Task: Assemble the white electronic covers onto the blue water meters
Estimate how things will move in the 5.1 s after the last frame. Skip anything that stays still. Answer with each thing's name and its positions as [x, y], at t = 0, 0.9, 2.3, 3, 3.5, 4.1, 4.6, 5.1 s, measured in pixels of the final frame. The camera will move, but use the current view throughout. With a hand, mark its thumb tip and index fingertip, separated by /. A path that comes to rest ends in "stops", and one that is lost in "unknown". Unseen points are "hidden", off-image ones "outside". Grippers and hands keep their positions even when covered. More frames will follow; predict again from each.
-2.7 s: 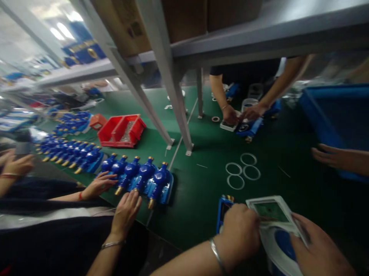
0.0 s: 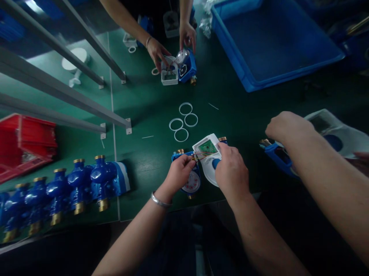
small white ring: hidden hidden hidden [181, 174] [176, 148] [174, 157] [193, 176] [187, 174]
left hand: [194, 162]/[192, 166] [191, 165]/[189, 164] [187, 165]/[192, 163] [182, 183]/[180, 178] [176, 142]/[175, 139] [173, 150]/[172, 151] [194, 177]/[191, 172] [187, 175]/[186, 171]
right hand: [224, 156]/[217, 145] [217, 155]/[211, 143] [219, 155]/[212, 145] [222, 150]/[215, 138] [222, 151]/[216, 139] [224, 149]/[219, 137] [223, 146]/[218, 135] [220, 159]/[198, 148]

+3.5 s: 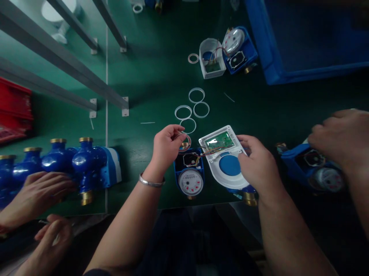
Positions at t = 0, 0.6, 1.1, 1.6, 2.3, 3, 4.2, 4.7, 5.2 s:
white electronic cover with circuit board: [225, 157] [230, 154] [229, 153] [220, 165] [211, 162] [212, 160] stops
small white ring: [184, 142] [181, 153] [202, 180] [196, 177] [192, 177] [203, 171] [214, 168] [208, 163] [208, 158]
left hand: [185, 134]/[184, 130] [180, 144]/[179, 144] [205, 182]/[199, 173] [196, 178]/[194, 172] [193, 180]/[193, 173] [208, 178]/[210, 171] [213, 172]/[210, 169] [207, 168]/[205, 164] [215, 161]/[212, 153]
right hand: [242, 153]/[235, 137] [245, 151]/[239, 135] [244, 148]/[239, 133] [239, 163]/[212, 146] [205, 158]/[203, 160] [206, 152]/[206, 158] [211, 148]/[210, 152] [217, 149]/[211, 150] [209, 152]/[214, 163]

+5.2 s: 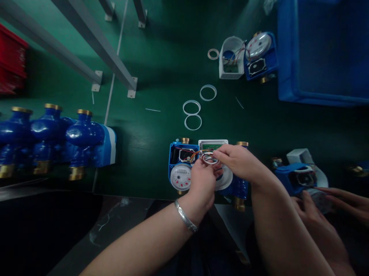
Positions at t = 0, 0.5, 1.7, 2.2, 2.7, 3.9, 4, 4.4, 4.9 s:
white electronic cover with circuit board: [216, 163] [216, 165] [213, 162] [211, 160] [210, 160] [210, 160] [210, 159] [207, 156] [207, 153]
small white ring: [210, 159] [208, 154] [212, 153] [209, 154] [209, 149] [207, 147] [207, 142] [189, 134] [186, 161]
left hand: [216, 163]/[215, 155] [203, 155]/[209, 146] [208, 150]/[206, 152] [206, 149]/[204, 152] [205, 149]/[205, 150] [205, 145]/[205, 146] [204, 143]/[205, 142] [190, 130]/[188, 125] [186, 163]/[183, 157]

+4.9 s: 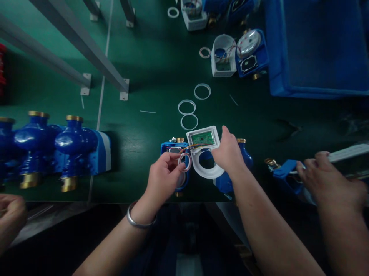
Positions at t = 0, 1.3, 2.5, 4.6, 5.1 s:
white electronic cover with circuit board: [205, 152] [213, 133] [208, 134] hidden hidden
small white ring: [184, 162] hidden [211, 165] [218, 184] hidden
blue water meter with white dial: [175, 166] [186, 163] [185, 165] [184, 167] [184, 170]
left hand: [185, 164]/[181, 158] [203, 161]/[194, 161] [214, 172]/[211, 172] [223, 196]/[216, 193] [195, 170]/[195, 165]
right hand: [217, 149]/[221, 127] [235, 140]/[224, 119] [222, 129]/[210, 111] unknown

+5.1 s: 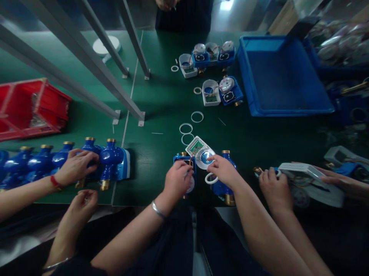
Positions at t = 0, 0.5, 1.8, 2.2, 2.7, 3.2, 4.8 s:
left hand: [191, 171]/[191, 168] [179, 160]/[179, 162] [178, 160]/[179, 165] [183, 161]/[182, 167] [193, 148]/[195, 145] [197, 143]/[192, 144] [197, 157]/[195, 154]

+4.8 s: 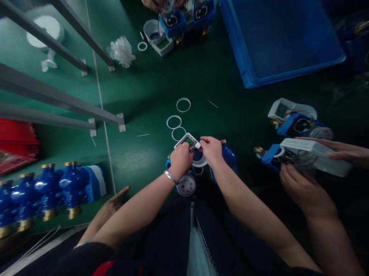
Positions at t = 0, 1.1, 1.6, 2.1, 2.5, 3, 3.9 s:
left hand: [192, 153]/[189, 150] [191, 152]/[191, 155] [190, 154]/[194, 151] [197, 155]/[197, 148] [198, 153]/[201, 150] [181, 150]/[178, 152] [170, 162]/[169, 164]
right hand: [200, 141]/[198, 138] [200, 142]/[199, 138] [196, 143]/[198, 141] [276, 166]/[269, 173] [274, 168]/[267, 174] [271, 168]/[263, 175] [192, 142]/[197, 139]

